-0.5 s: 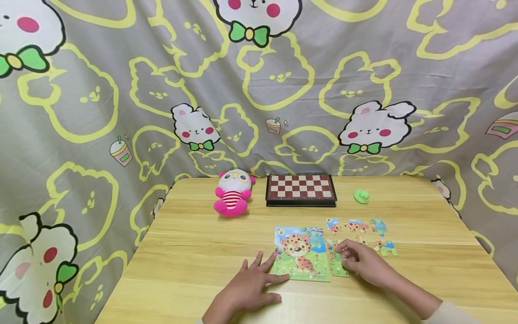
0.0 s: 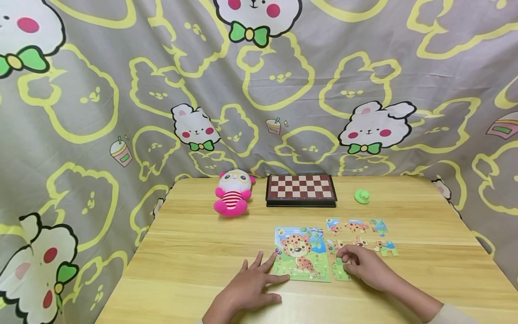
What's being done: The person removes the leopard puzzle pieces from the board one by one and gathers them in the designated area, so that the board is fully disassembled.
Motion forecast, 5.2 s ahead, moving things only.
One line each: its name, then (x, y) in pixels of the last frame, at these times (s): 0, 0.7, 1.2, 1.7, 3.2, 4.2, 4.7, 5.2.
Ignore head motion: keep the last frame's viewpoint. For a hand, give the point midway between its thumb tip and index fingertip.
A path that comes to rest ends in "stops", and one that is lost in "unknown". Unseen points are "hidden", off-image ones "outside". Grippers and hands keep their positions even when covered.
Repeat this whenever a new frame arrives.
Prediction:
right hand: (341, 264) (341, 265) (338, 262) (326, 262) (303, 270) (304, 272) (301, 267) (303, 264)

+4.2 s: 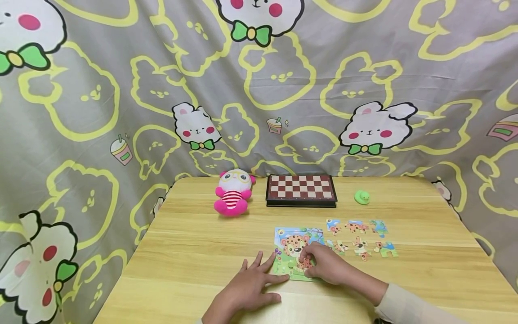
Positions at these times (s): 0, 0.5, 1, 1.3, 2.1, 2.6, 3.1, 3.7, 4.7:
leopard body puzzle piece: (300, 268) (300, 267) (301, 267) (307, 264) (339, 266) (358, 269) (367, 271) stops
right hand: (304, 273) (301, 267) (303, 264) (310, 262) (340, 263) (359, 265) (370, 269) stops

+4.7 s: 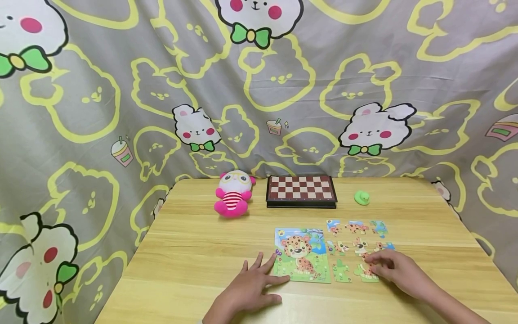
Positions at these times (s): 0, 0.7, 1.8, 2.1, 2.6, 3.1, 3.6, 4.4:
right hand: (369, 267) (351, 265) (315, 267) (312, 268) (312, 270) (313, 269) (313, 266) (317, 261)

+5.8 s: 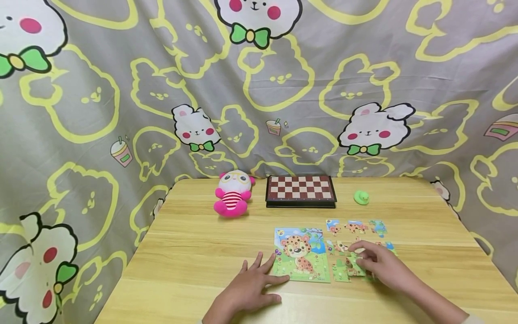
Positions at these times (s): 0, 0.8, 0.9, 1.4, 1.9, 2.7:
grass and leopard tail corner puzzle piece: (355, 265) (385, 268) (388, 269) (394, 272) stops
right hand: (353, 258) (383, 261) (385, 261) (393, 264) stops

